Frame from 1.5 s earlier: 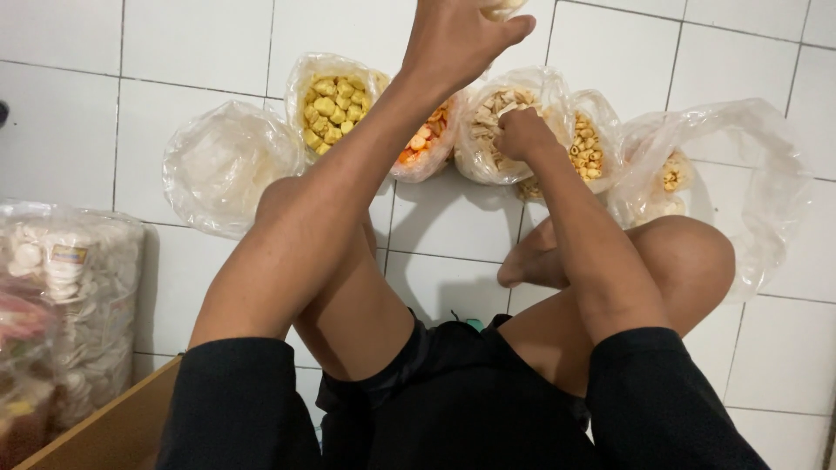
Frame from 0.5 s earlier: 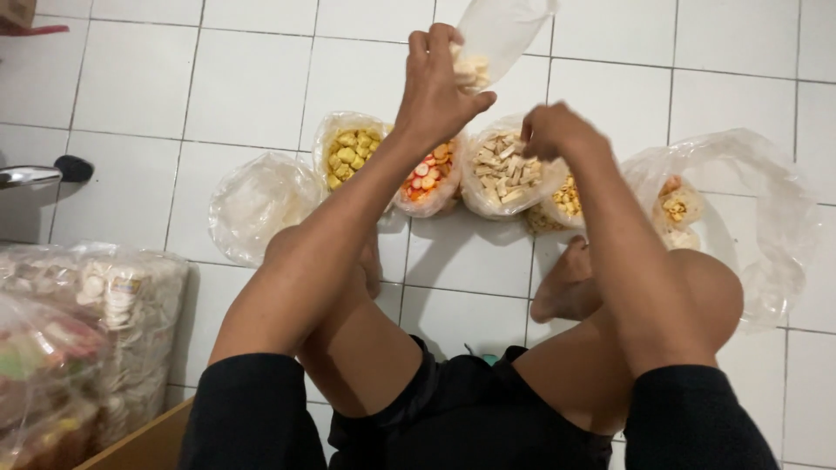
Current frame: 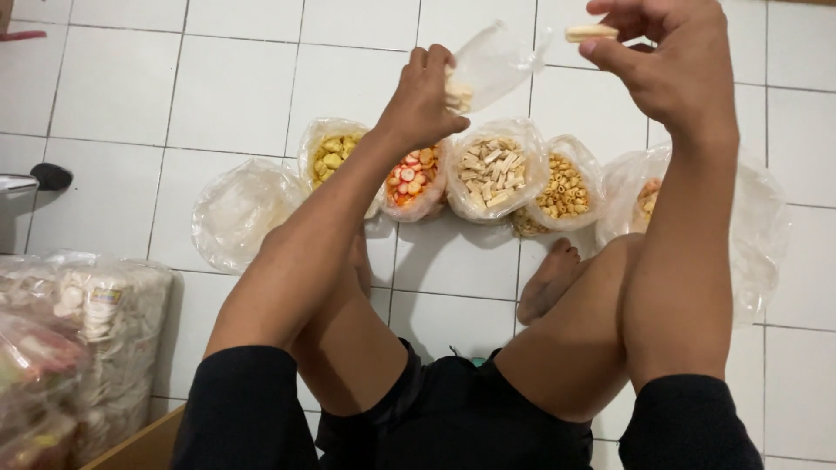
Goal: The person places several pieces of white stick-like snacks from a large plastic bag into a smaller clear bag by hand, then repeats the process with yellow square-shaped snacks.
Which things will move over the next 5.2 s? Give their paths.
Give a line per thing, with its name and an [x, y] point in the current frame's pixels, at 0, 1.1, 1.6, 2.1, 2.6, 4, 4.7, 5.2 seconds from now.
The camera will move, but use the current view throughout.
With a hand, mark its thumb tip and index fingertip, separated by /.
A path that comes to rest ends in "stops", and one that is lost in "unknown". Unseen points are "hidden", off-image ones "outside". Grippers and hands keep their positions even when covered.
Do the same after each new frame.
small clear plastic bag: [490, 68] [530, 66] [527, 68] [516, 42] [499, 45] [560, 39] [570, 29] [552, 44]
white stick snack: [590, 33] [515, 84] [525, 85] hidden hidden hidden hidden hidden
left hand: [464, 125]/[453, 72] [521, 125]/[494, 74] [513, 132]/[511, 97] [501, 110]/[504, 84] [506, 102]/[499, 85] [560, 81]/[542, 52] [537, 71]/outside [518, 83]/[514, 10]
right hand: [582, 45]/[590, 20] [550, 81]/[554, 62] [560, 18]/[556, 27] outside [493, 73]/[498, 60] [566, 33]/[577, 29] [589, 22]/outside [581, 35]/[588, 37]

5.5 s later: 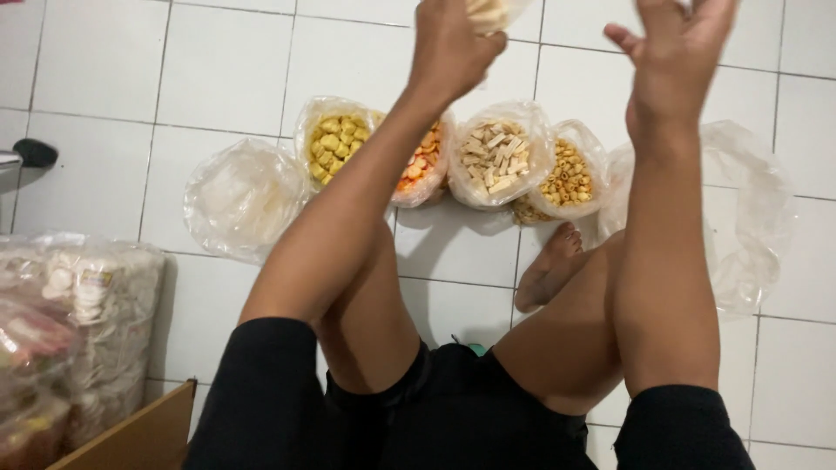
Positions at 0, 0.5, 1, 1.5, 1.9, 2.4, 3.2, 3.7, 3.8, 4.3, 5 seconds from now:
small clear plastic bag: [494, 13] [469, 53] [460, 59] [454, 50] [452, 34] [469, 19] [546, 62] [535, 73] [536, 72] [525, 76] [522, 79]
few white stick snacks: hidden hidden hidden hidden hidden [556, 70] [593, 41] [582, 68] [591, 68] [571, 80] [540, 82]
left hand: [501, 38]/outside [492, 54]/[468, 30] [481, 59]/[462, 39] [472, 70]/[456, 27] [466, 66]/[449, 15] [503, 45]/[453, 0] [527, 110]/[521, 41] [515, 112]/[515, 43] [514, 111]/[515, 42] [503, 108]/[504, 44] [498, 113]/[503, 56]
right hand: outside [486, 162]/[481, 148] [487, 188]/[477, 181] [475, 169]/[461, 144] [484, 168]/[472, 162] [556, 89]/[548, 75] [603, 60]/[599, 48] [568, 93]/[579, 66] [576, 82]/[577, 62] [565, 89]/[572, 63] [542, 98]/[574, 69]

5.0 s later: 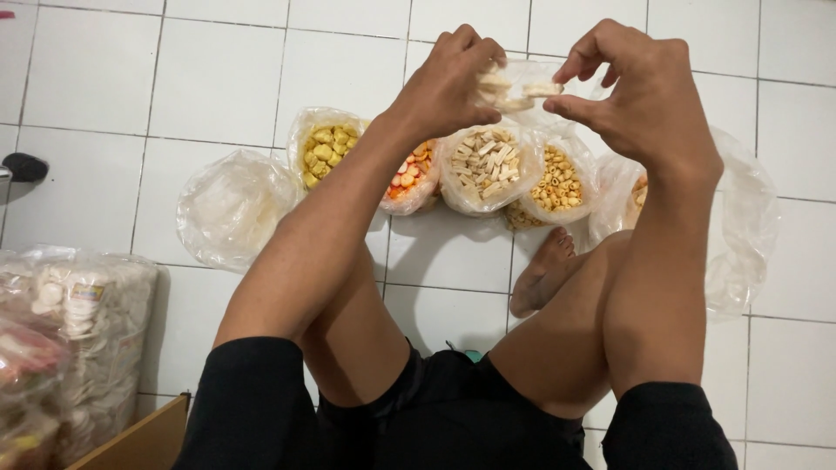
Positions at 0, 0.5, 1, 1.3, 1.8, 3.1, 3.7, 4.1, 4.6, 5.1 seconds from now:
small clear plastic bag: [520, 89] [522, 101] [494, 32] [516, 33] [544, 34] [543, 33] [552, 24] [552, 23] [531, 8] [529, 21]
few white stick snacks: [538, 91] [533, 85] [489, 24] hidden hidden hidden hidden hidden hidden hidden
left hand: [497, 122]/[501, 67] [504, 139]/[507, 95] [496, 72]/[471, 36] [524, 89]/[499, 27] [546, 73]/[541, 14] [549, 78]/[545, 35] [543, 74]/[541, 23] [549, 98]/outside [505, 64]/outside [497, 63]/[501, 5]
right hand: [540, 107]/[571, 79] [531, 108]/[584, 68] [562, 27]/[601, 13] [535, 49]/[556, 26] [575, 13]/[575, 13] [554, 49]/[572, 32] [538, 68]/[567, 47] [544, 57]/[579, 39] [559, 20]/outside [592, 17]/outside

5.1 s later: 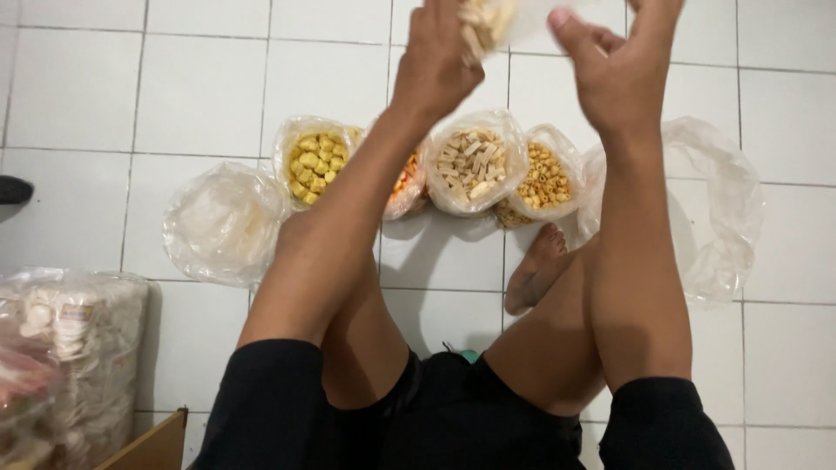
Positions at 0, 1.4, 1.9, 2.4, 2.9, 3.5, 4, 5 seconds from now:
small clear plastic bag: [499, 21] [457, 43] [513, 44] [514, 76] [507, 86] [502, 80] [501, 77] [496, 61]
flat rounded cream snack: hidden [489, 89] [587, 34] [556, 66] [506, 97] [495, 87] [504, 72] [489, 70]
left hand: [471, 64]/[471, 6] [480, 50]/[460, 35] [470, 103]/[472, 19] [458, 113]/[486, 33] [460, 104]/[483, 46] [462, 98]/[477, 56] [461, 110]/[473, 58] [485, 114]/[471, 42]
right hand: [557, 15]/outside [482, 98]/[500, 85] [601, 44]/[616, 29] [586, 71]/[575, 57] [551, 99]/[531, 101] [534, 76]/[509, 73] [555, 54]/[523, 99] [511, 72]/[514, 71]

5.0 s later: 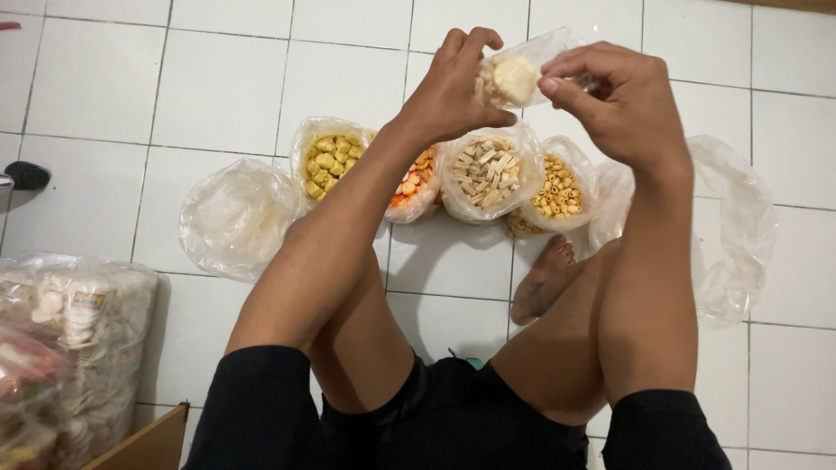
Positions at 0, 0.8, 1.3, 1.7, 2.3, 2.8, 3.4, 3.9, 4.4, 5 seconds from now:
small clear plastic bag: [525, 72] [455, 76] [454, 65] [452, 56] [450, 42] [459, 29] [492, 50] [501, 88] [469, 40] [545, 84]
flat rounded cream snack: [516, 80] hidden hidden hidden hidden [457, 17] [473, 53] [484, 93] [461, 48] hidden
small bunch of white snack pieces: hidden hidden hidden hidden hidden hidden [573, 49] [536, 85] hidden hidden
left hand: [509, 123]/[500, 51] [459, 81]/[454, 84] [453, 73]/[437, 70] [452, 61]/[425, 57] [473, 54]/[443, 45] [477, 59]/[443, 8] [461, 100]/[464, 11] [463, 137]/[497, 37] [469, 109]/[451, 15] [540, 124]/[535, 102]
right hand: [542, 82]/[545, 82] [564, 63]/[556, 46] [492, 200]/[491, 197] [489, 206]/[491, 201] [486, 211]/[477, 208] [496, 169]/[484, 165] [577, 55]/[583, 37] [538, 87]/[535, 68] [550, 96]/[548, 71] [556, 48]/[579, 54]

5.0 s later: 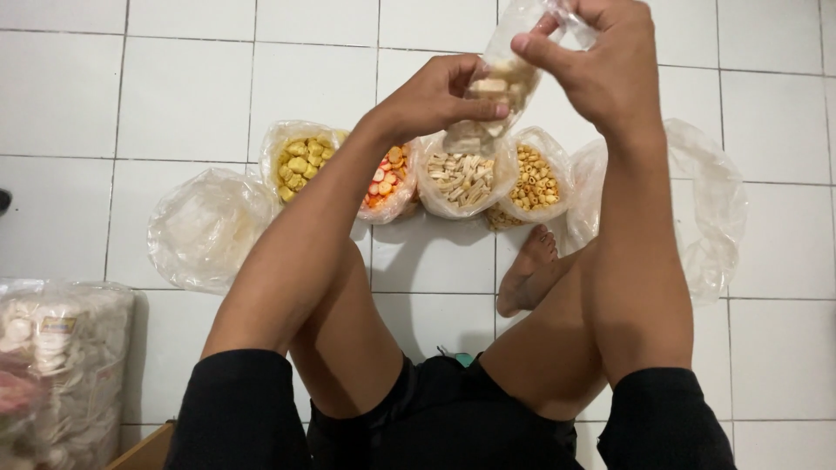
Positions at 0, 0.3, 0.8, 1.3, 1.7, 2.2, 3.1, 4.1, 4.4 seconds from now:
small clear plastic bag: [507, 76] [513, 77] [518, 56] [528, 47] [527, 44] [528, 53] [713, 198] [639, 231] hidden
left hand: [505, 117]/[500, 95] [517, 115]/[518, 79] [518, 119]/[511, 70] [528, 89]/[522, 68] [524, 101]/[521, 71] [515, 109]/[513, 75] [558, 188]/[576, 132] [511, 176]/[509, 150] [379, 142]/[375, 139]
right hand: [515, 39]/[538, 44] [518, 62]/[534, 50] [511, 43]/[542, 15] [514, 36]/outside [517, 44]/outside [527, 32]/[552, 10] [756, 173]/[759, 180] [648, 186]/[646, 173] [503, 223]/[489, 200]

